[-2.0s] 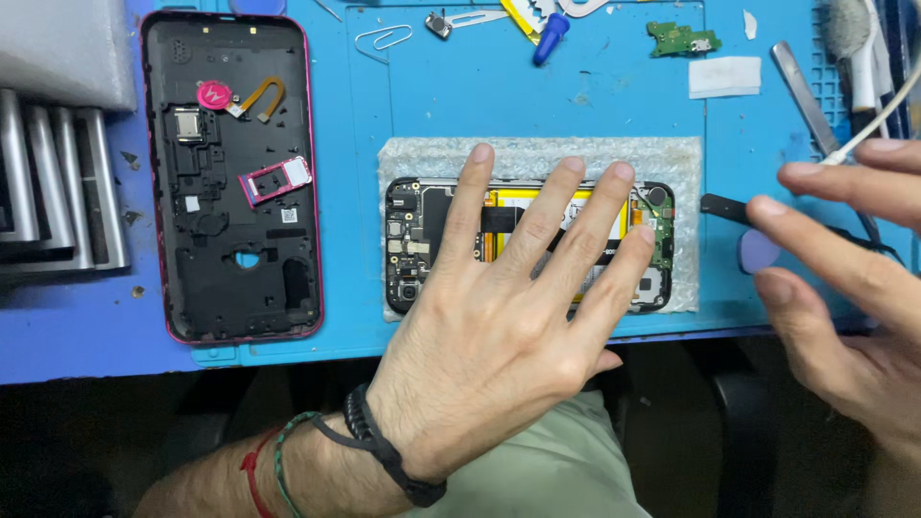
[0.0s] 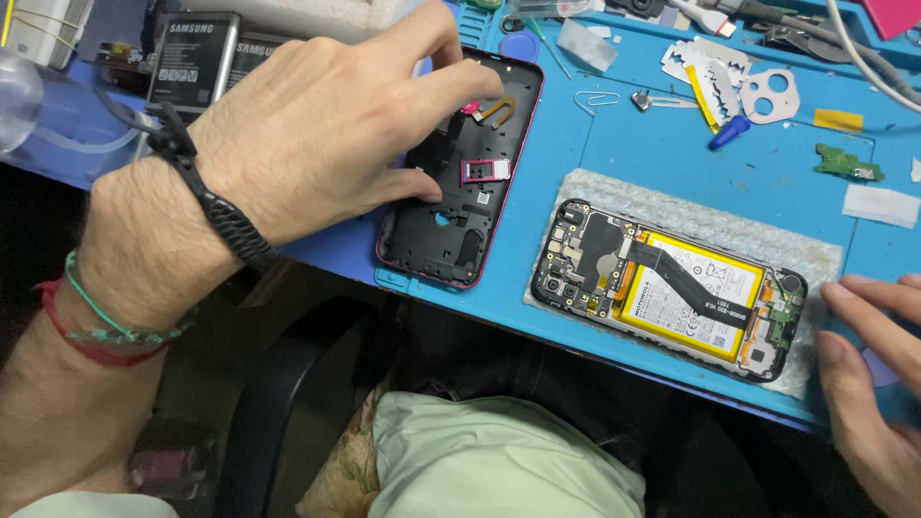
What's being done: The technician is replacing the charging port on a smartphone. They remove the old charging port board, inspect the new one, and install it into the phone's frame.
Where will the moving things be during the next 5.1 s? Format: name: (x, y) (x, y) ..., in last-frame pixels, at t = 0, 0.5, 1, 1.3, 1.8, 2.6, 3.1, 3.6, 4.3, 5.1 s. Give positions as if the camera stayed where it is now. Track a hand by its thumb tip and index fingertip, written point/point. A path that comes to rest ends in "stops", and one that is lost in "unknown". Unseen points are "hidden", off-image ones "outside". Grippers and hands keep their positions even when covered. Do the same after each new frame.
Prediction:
black plastic speaker cover: hidden (547, 120) (865, 329) (822, 326) (797, 327) (788, 324) (792, 330) (794, 329) (799, 340) (792, 339)
left hand: (426, 200)/(479, 81) (519, 189)/(515, 208) (853, 433)/(797, 401) (758, 354)/(760, 247) (704, 375)/(782, 249) (704, 384)/(784, 249) (744, 401)/(859, 247) (747, 402)/(813, 271) (748, 398)/(798, 290) (769, 395)/(780, 297)

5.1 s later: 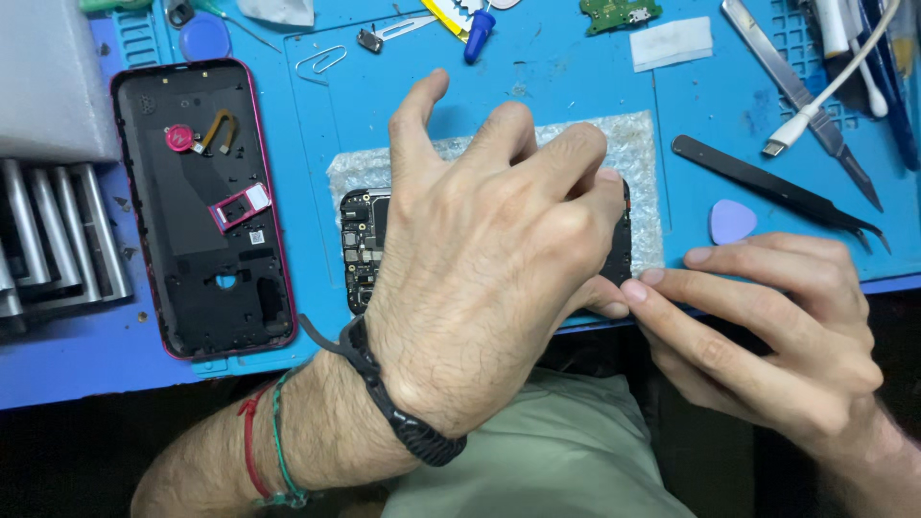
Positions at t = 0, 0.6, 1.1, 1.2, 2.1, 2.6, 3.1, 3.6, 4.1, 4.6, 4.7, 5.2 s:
black plastic speaker cover: (619, 242) (614, 241) (615, 229) (615, 225) (613, 231) (607, 226) (607, 227) (606, 224) (605, 229) (596, 245) stops
left hand: (623, 307)/(577, 210) (622, 292)/(591, 183) (620, 247)/(580, 185) (614, 229)/(579, 183) (629, 299)/(578, 195) (618, 299)/(596, 176) (624, 303)/(577, 178) (598, 209)/(563, 196) (601, 277)/(562, 207) (567, 328)/(541, 185) (566, 327)/(549, 189) (558, 293)/(562, 189)
right hand: (640, 301)/(629, 294) (642, 303)/(624, 290) (655, 316)/(622, 281) (654, 320)/(619, 280) (660, 302)/(622, 284) (656, 300)/(618, 276) (664, 293)/(623, 283) (653, 315)/(614, 278) (650, 297)/(614, 280) (663, 293)/(600, 275) (662, 296)/(600, 274) (661, 301)/(597, 269)

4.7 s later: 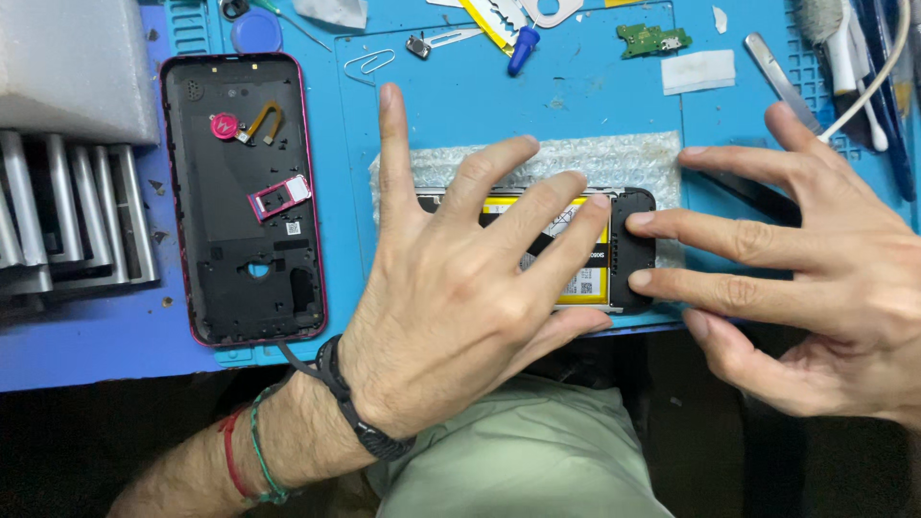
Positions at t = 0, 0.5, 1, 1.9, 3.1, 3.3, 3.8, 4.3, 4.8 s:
black plastic speaker cover: (633, 250) (627, 254) (632, 251) (630, 251) (631, 210) stops
opened smartphone with yellow-edged battery: (518, 250) (518, 250) (514, 251) (513, 248) (512, 220) stops
left hand: (600, 329)/(602, 195) (596, 295)/(608, 196) (614, 311)/(633, 182) (628, 324)/(642, 182) (640, 259)/(611, 138) (642, 260)/(615, 139) (637, 262)/(615, 145) (631, 261)/(616, 137) (635, 261)/(619, 131)
right hand: (695, 301)/(637, 279) (693, 307)/(634, 274) (701, 291)/(643, 276) (698, 299)/(638, 276) (688, 264)/(641, 243) (689, 273)/(655, 243) (767, 195)/(771, 173) outside outside

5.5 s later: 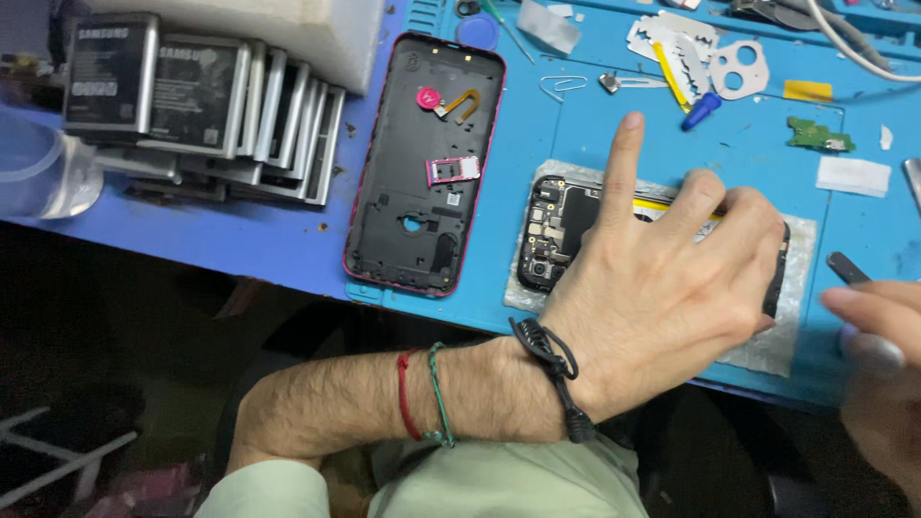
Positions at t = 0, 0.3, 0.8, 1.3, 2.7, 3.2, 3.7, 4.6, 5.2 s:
dark precision screwdriver with silver cap: (871, 357) (794, 339) (791, 341) (802, 351) outside outside outside outside outside
tiny screw: hidden hidden hidden hidden (853, 262) (838, 273) (844, 267) (804, 283) (799, 286)
left hand: (754, 263)/(744, 226) (738, 242)/(737, 224) (407, 132)/(407, 159) (458, 122)/(434, 167) (854, 265)/(841, 286) (840, 255)/(831, 276) (862, 250)/(836, 267) (757, 324)/(786, 220) (777, 310)/(755, 238)
right hand: (850, 339)/(814, 301) (805, 308)/(768, 284) (784, 319)/(757, 283) (795, 317)/(758, 291) outside outside outside outside outside

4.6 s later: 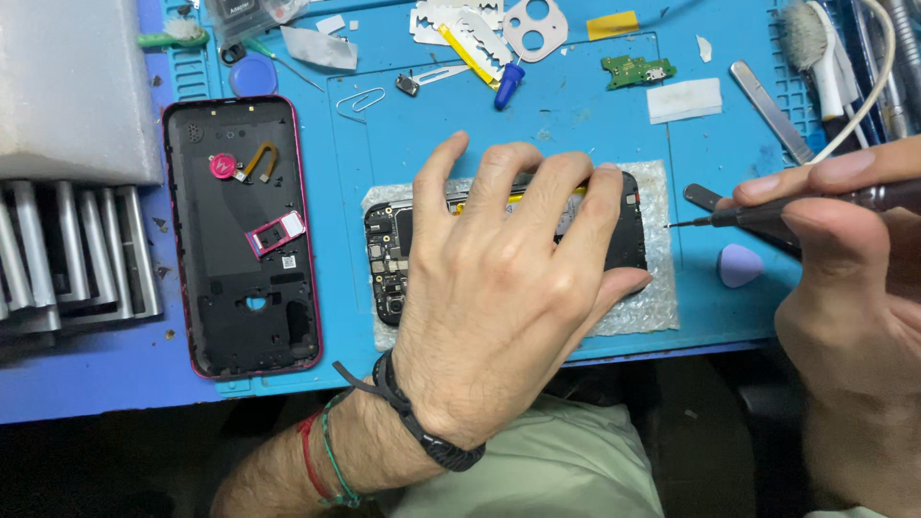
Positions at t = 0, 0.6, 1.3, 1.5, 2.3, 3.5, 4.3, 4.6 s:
dark precision screwdriver with silver cap: (820, 207) (815, 211) (800, 203) (802, 202) (789, 218) (780, 178) (798, 202) (772, 180)
tiny screw: (666, 226) (667, 228) (649, 227) (649, 226) (645, 221) (642, 221) (642, 222) hidden
left hand: (633, 282)/(603, 180) (646, 264)/(589, 202) (585, 225)/(601, 259) (572, 206)/(582, 242) (593, 187)/(586, 243) (586, 224)/(588, 250) (597, 242)/(596, 252) (600, 245)/(597, 255)
right hand: (830, 189)/(825, 168) (822, 189)/(821, 173) (781, 177)/(790, 171) (775, 184)/(786, 164) (880, 239)/(781, 179) (768, 173)/(740, 132) (738, 185)/(763, 170) (722, 176)/(756, 152)

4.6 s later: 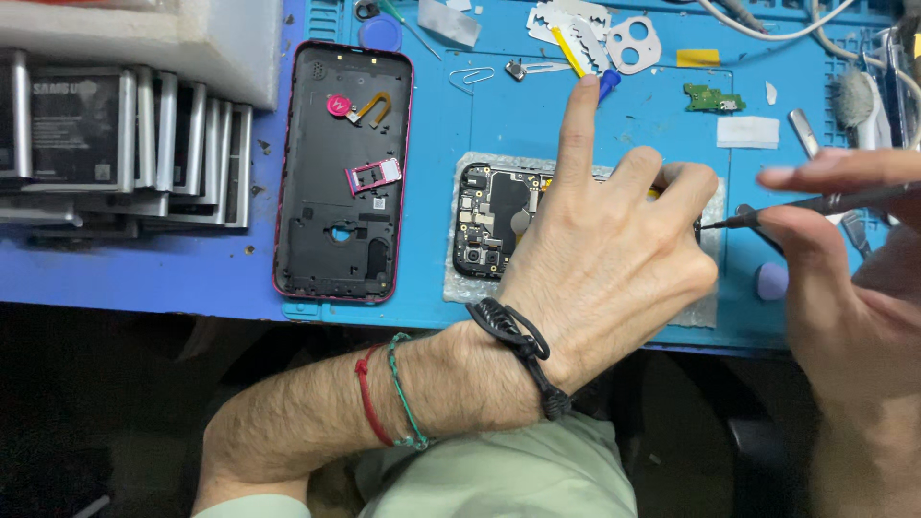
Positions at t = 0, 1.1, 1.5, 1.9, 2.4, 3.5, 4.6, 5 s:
dark precision screwdriver with silver cap: (827, 204) (737, 357) (741, 349) (739, 352) (741, 351) (893, 220) (837, 219) (807, 215)
left hand: (670, 237)/(664, 247) (214, 142)/(204, 93) (269, 147)/(275, 195) (310, 154)/(305, 229) (335, 147)/(311, 220) (712, 189)/(705, 203) (687, 278)/(663, 228) (685, 281)/(677, 204)
right hand: (785, 195)/(815, 180) (703, 285)/(672, 264) (703, 286)/(676, 265) (700, 283)/(675, 263) (706, 273)/(674, 269) (913, 192)/(871, 188) (743, 213)/outside (721, 218)/(911, 178)

